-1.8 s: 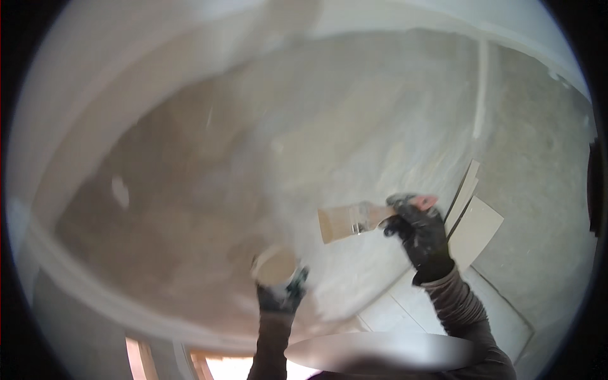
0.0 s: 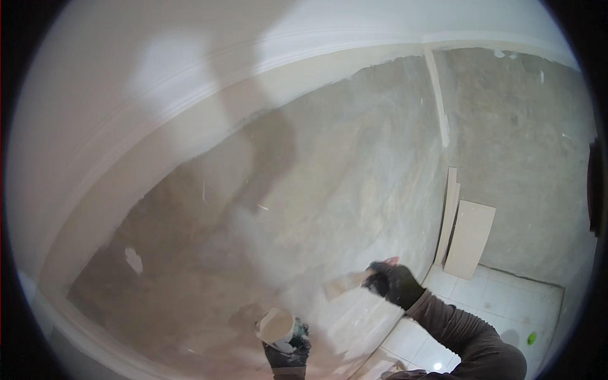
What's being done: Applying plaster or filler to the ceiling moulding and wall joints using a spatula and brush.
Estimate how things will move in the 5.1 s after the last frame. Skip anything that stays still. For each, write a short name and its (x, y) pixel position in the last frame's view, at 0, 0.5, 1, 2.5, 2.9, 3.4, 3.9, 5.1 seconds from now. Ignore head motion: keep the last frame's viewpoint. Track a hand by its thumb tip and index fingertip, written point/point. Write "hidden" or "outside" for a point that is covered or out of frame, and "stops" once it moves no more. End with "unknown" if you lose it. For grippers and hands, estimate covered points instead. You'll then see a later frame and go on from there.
paintbrush with pink handle: (358, 279) (373, 76) (357, 62) (351, 63) (349, 64) (348, 66) (350, 68) (376, 74)
small cup of beige filler: (279, 329) (225, 316) (223, 312) (227, 313) (228, 313) (231, 317) (237, 322) (238, 319)
left hand: (261, 328)/(282, 319) (222, 312)/(233, 303) (223, 316)/(234, 306) (225, 318)/(236, 306) (226, 318)/(239, 305) (228, 324)/(241, 310) (239, 328)/(251, 313) (250, 329)/(252, 313)
right hand: (372, 279)/(373, 272) (372, 78)/(375, 74) (356, 66)/(360, 59) (349, 66)/(351, 61) (348, 68)/(350, 62) (347, 71)/(349, 62) (348, 76)/(350, 67) (389, 73)/(387, 70)

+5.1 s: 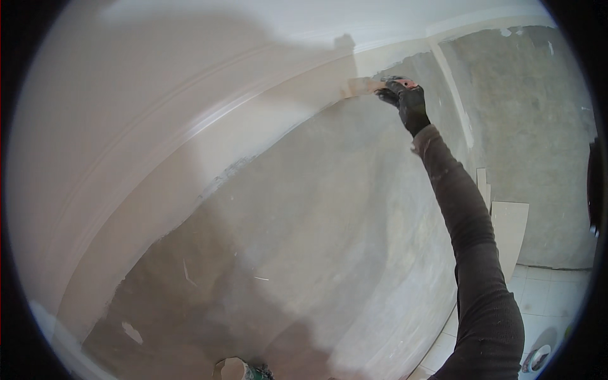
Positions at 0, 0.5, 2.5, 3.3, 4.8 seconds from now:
paintbrush with pink handle: (374, 85) (400, 72) outside hidden hidden
small cup of beige filler: (237, 370) (234, 371) outside hidden hidden
left hand: outside/(253, 365) (254, 379)/(252, 365) outside unknown
right hand: (390, 81)/(386, 78) (398, 69)/(400, 70) outside unknown

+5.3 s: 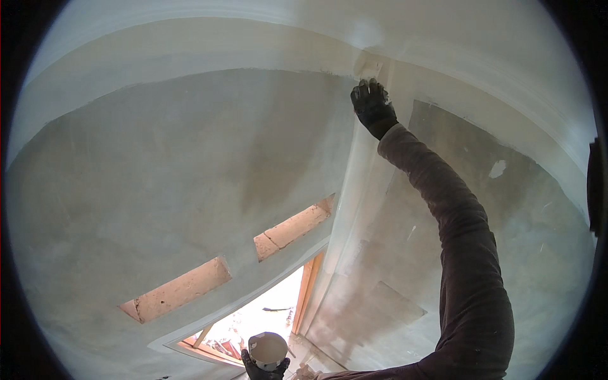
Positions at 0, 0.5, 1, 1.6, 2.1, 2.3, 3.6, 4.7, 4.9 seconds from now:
paintbrush with pink handle: (370, 76) (372, 74) (371, 71) (370, 68) (359, 132) (351, 180) (377, 77) stops
left hand: (246, 352)/(259, 343) (284, 356)/(259, 343) (289, 353)/(259, 340) (260, 350)/(263, 339) (244, 350)/(262, 342) (245, 354)/(261, 345) (266, 361)/(262, 346) (251, 355)/(268, 346) (250, 355)/(269, 346)
right hand: (359, 98)/(358, 88) (359, 95)/(361, 85) (354, 96)/(358, 82) (353, 91)/(358, 83) (346, 156)/(350, 143) (346, 198)/(346, 188) (373, 97)/(368, 86) (372, 89)/(368, 79) (371, 93)/(368, 83)

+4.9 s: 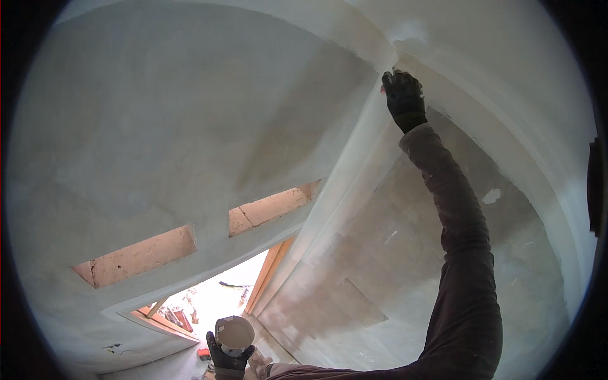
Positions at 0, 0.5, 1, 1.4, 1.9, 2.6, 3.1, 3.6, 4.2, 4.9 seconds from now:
paintbrush with pink handle: (399, 71) (349, 173) (408, 75) (331, 183) (333, 188) (324, 222) (307, 234) (332, 227) (236, 346) (278, 323)
small cup of beige filler: (234, 335) (232, 336) (234, 338) (236, 340) (235, 345) (240, 345) (239, 347) (230, 339) (227, 346) (223, 338)
left hand: (206, 335)/(226, 328) (203, 336)/(222, 327) (207, 337)/(224, 329) (206, 339)/(224, 331) (205, 343)/(226, 334) (210, 342)/(230, 334) (243, 351)/(233, 340) (207, 335)/(225, 326) (199, 338)/(219, 329) (202, 337)/(218, 328)
right hand: (388, 88)/(388, 78) (340, 189)/(343, 184) (402, 78)/(405, 75) (328, 194)/(330, 192) (329, 191)/(332, 191) (320, 237)/(319, 232) (306, 236)/(307, 233) (351, 217)/(349, 210) (237, 351)/(237, 342) (301, 312)/(294, 314)

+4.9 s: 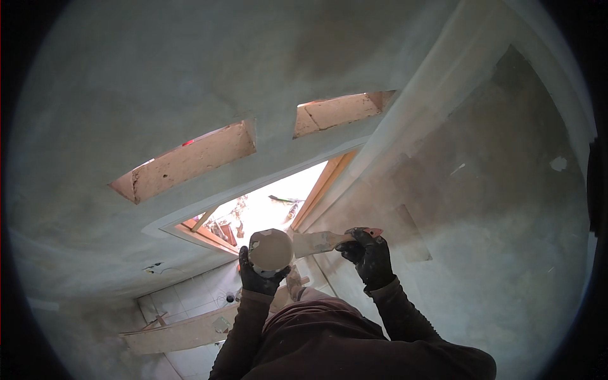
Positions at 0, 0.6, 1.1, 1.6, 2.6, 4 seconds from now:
paintbrush with pink handle: (333, 240) (391, 163) (381, 145) (430, 93) (369, 168) (344, 177)
small cup of beige filler: (270, 252) (269, 257) (259, 267) (257, 266) (260, 276) (269, 295)
left hand: (247, 250)/(266, 241) (291, 259)/(285, 250) (284, 277)/(266, 258) (256, 266)/(262, 254) (284, 280)/(279, 264) (265, 293)/(264, 277)
right hand: (359, 231)/(351, 232) (390, 170)/(393, 168) (385, 147)/(387, 145) (433, 97)/(434, 93) (374, 175)/(376, 172) (335, 188)/(336, 186)

